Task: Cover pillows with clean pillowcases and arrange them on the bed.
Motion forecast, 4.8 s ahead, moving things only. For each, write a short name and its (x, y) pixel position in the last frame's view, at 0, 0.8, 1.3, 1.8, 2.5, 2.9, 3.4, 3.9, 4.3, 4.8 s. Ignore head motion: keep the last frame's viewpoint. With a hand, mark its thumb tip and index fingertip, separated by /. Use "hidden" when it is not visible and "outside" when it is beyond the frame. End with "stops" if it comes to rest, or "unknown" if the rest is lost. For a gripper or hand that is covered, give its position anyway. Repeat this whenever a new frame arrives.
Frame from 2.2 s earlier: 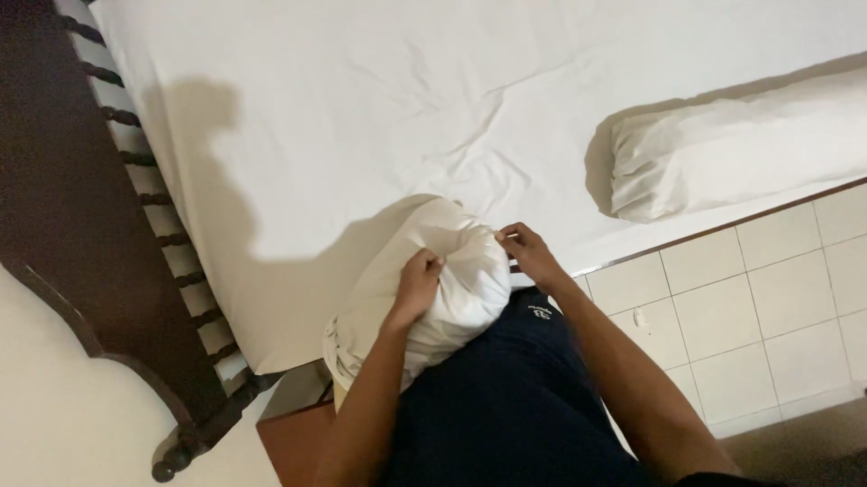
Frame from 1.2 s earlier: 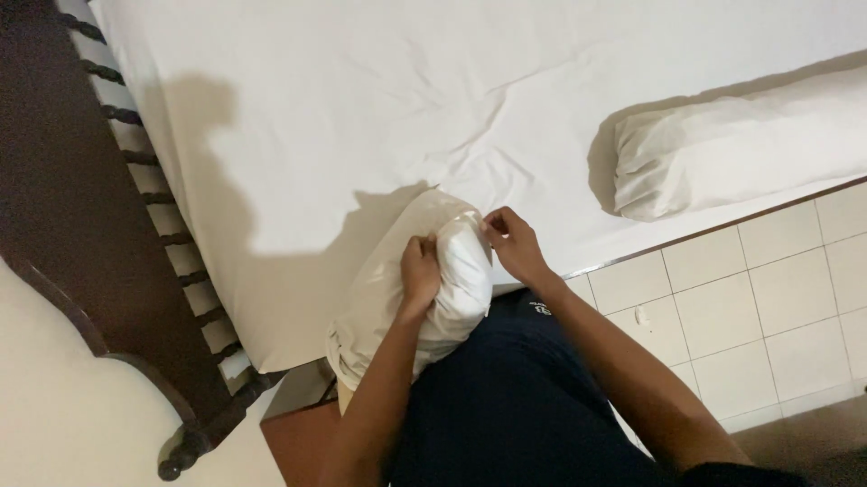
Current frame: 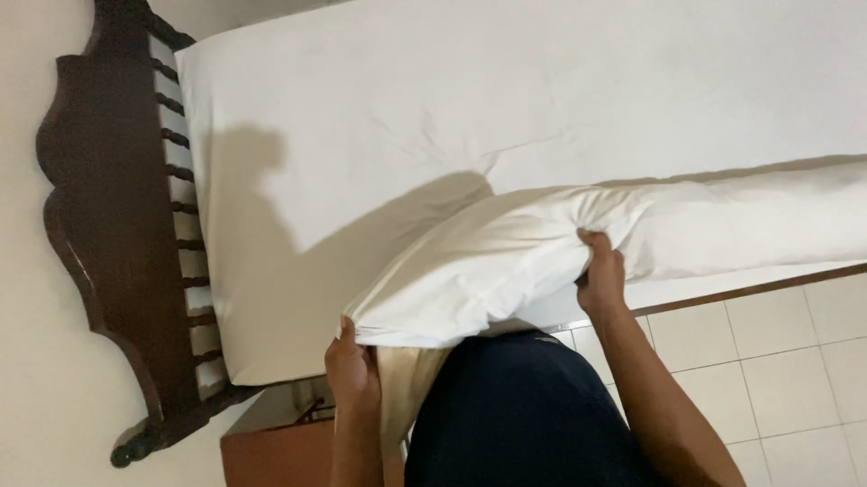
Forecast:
white pillowcase: (488, 268) (571, 243) (570, 211) (563, 206) (550, 187) (461, 317) (440, 325) (375, 240) (431, 202) (402, 211)
tan pillow: (406, 386) (450, 346) (548, 308) (550, 310) (533, 265) (504, 229) (461, 244) (504, 276) (470, 300) (482, 312)
left hand: (345, 327)/(368, 330) (526, 317)/(525, 290) (336, 238)/(349, 233) (417, 203)/(426, 198) (403, 197)/(412, 193) (387, 248)/(388, 237) (370, 255)/(367, 240) (442, 264)/(437, 260) (430, 218)/(412, 219) (422, 277)/(399, 272)
right hand: (587, 237)/(576, 237) (548, 325)/(569, 247) (620, 291)/(609, 271) (624, 306)/(619, 288) (578, 304)/(569, 292) (586, 289)/(570, 283) (600, 242)/(542, 222) (505, 278)/(496, 166) (509, 344)/(468, 260) (479, 313)/(463, 258)

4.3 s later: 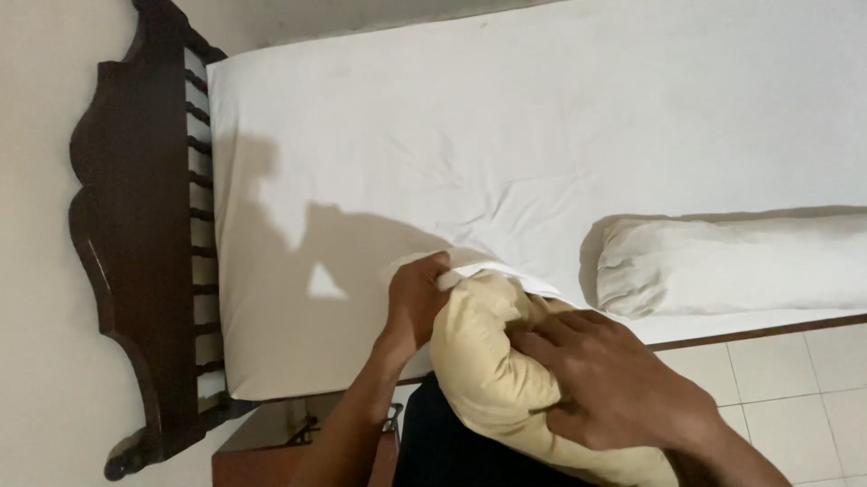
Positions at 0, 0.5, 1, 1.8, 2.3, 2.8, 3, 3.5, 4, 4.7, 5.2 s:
white pillowcase: (467, 266) (441, 275) (454, 266) (452, 259) (415, 251) (506, 191) (496, 220) (525, 188) (480, 334) (445, 284) (423, 263)
tan pillow: (508, 365) (522, 378) (529, 378) (548, 333) (527, 286) (556, 295) (556, 275) (590, 232) (543, 211) (517, 195) (517, 214)
left hand: (465, 281)/(448, 282) (459, 339)/(438, 334) (479, 309)/(473, 304) (488, 351)/(475, 330) (440, 262)/(444, 265) (488, 264)/(497, 245) (483, 270)/(487, 253) (509, 318)/(507, 320) (466, 250)/(466, 268) (443, 273)/(428, 280) (397, 259)/(395, 259)
right hand: (552, 414)/(509, 328) (522, 381)/(505, 326) (532, 377)/(524, 325) (550, 289)/(569, 273) (515, 290)/(562, 234) (558, 320)/(593, 286) (558, 261)/(578, 236) (625, 192)/(625, 177) (556, 245)/(613, 209) (445, 301)/(450, 274) (447, 320)/(450, 283)

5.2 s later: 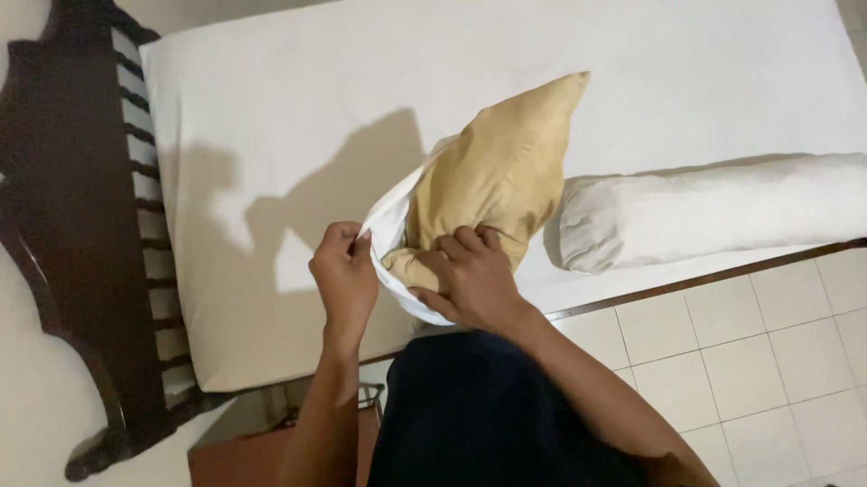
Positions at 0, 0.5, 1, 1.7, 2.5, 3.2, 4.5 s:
white pillowcase: (393, 237) (378, 194) (392, 216) (393, 217) (437, 261) (375, 325) (428, 245)
tan pillow: (490, 183) (482, 199) (499, 208) (485, 165) (525, 220) (453, 269) (421, 235)
left hand: (365, 233)/(363, 233) (350, 214)/(346, 220) (375, 219)/(381, 215) (386, 289)/(380, 289) (489, 352)/(471, 345) (436, 169)/(423, 178) (403, 241)/(380, 200)
right hand: (419, 296)/(421, 257) (442, 307)/(441, 284) (462, 315)/(474, 292) (424, 261)/(429, 228) (540, 144)/(581, 102) (473, 279)/(540, 221) (481, 199)/(482, 212)

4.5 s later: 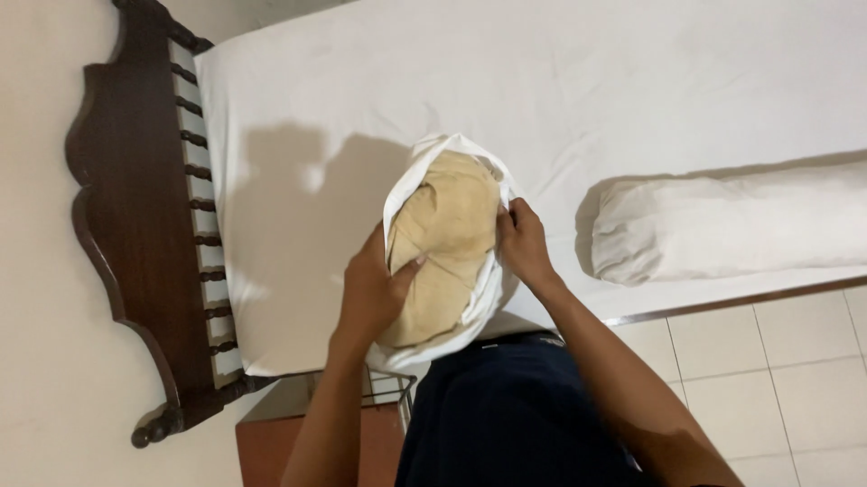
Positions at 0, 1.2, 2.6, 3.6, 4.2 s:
white pillowcase: (447, 257) (459, 249) (558, 318) (542, 237) (529, 259)
tan pillow: (440, 246) (523, 310) (585, 276) (595, 243) (541, 274)
left hand: (420, 257)/(398, 214) (511, 330)/(500, 329) (479, 231)/(481, 208) (476, 240)/(483, 238) (489, 214)/(499, 198)
right hand: (504, 208)/(505, 220) (474, 209)/(474, 200) (553, 241)/(561, 216) (484, 254)/(492, 246) (540, 318)/(561, 270)

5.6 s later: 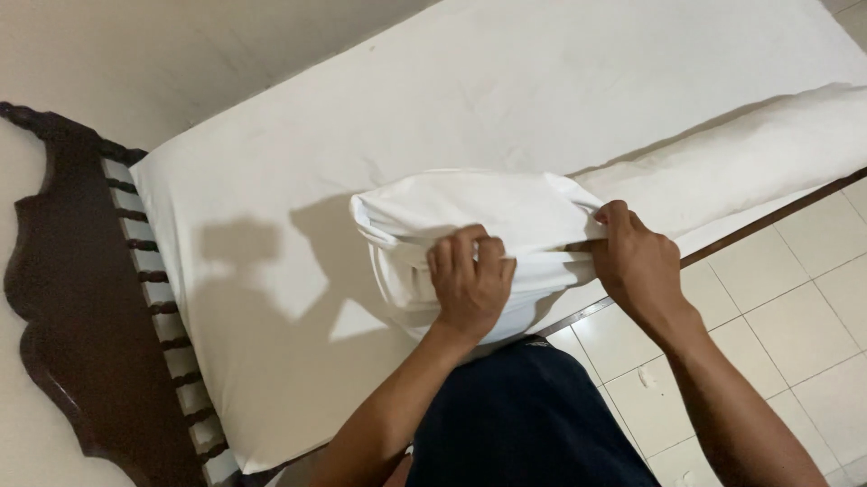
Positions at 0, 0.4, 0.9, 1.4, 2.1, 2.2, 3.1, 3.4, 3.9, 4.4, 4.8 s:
white pillowcase: (474, 243) (475, 245) (476, 248) (477, 246) (478, 226) (477, 223) (475, 284) (468, 301) (464, 281) (501, 331) (505, 351)
tan pillow: hidden (526, 256) (516, 253) (504, 254) (486, 249) (467, 249) hidden hidden hidden hidden hidden
left hand: (511, 255)/(501, 245) (560, 303)/(563, 278) (563, 298)/(545, 243) (599, 323)/(582, 261) (546, 312)/(534, 290) (530, 319)/(514, 307) (313, 286)/(307, 277) (353, 296)/(346, 296) (284, 296)/(273, 314) (348, 358)/(331, 358) (384, 305)/(379, 302)
right hand: (596, 239)/(608, 218) (605, 217)/(603, 228) (603, 257)/(607, 265) (576, 256)/(584, 256) (556, 253)/(567, 234) (562, 226)/(586, 203) (657, 265)/(657, 244) (597, 293)/(581, 253) (673, 247)/(648, 214) (712, 276)/(699, 263) (561, 306)/(572, 293)

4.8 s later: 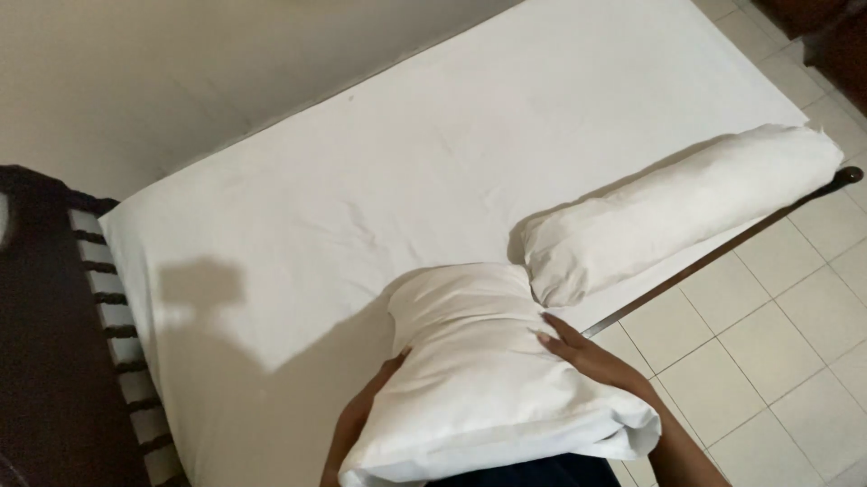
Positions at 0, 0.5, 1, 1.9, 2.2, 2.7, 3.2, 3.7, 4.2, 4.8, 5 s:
white pillowcase: (488, 379) (464, 351) (407, 317) (397, 295) (404, 302) (402, 302) (389, 299) (404, 292) (380, 286) (400, 283) (402, 285)
left hand: (365, 338)/(360, 335) (392, 370)/(358, 330) (492, 417)/(449, 381) (304, 345)/(288, 385) (275, 359)/(290, 383) (279, 342)/(287, 349) (294, 388)/(298, 407) (308, 409)/(324, 427) (335, 317)/(299, 312) (386, 296)/(349, 282) (401, 290)/(378, 272)
right hand: (540, 331)/(549, 318) (504, 306)/(506, 276) (440, 262)/(413, 247) (485, 204)/(494, 216) (485, 197)/(490, 204) (498, 198)/(501, 203) (482, 240)/(486, 247) (523, 245)/(529, 266) (382, 290)/(379, 257) (402, 269)/(404, 241) (387, 282)/(377, 264)

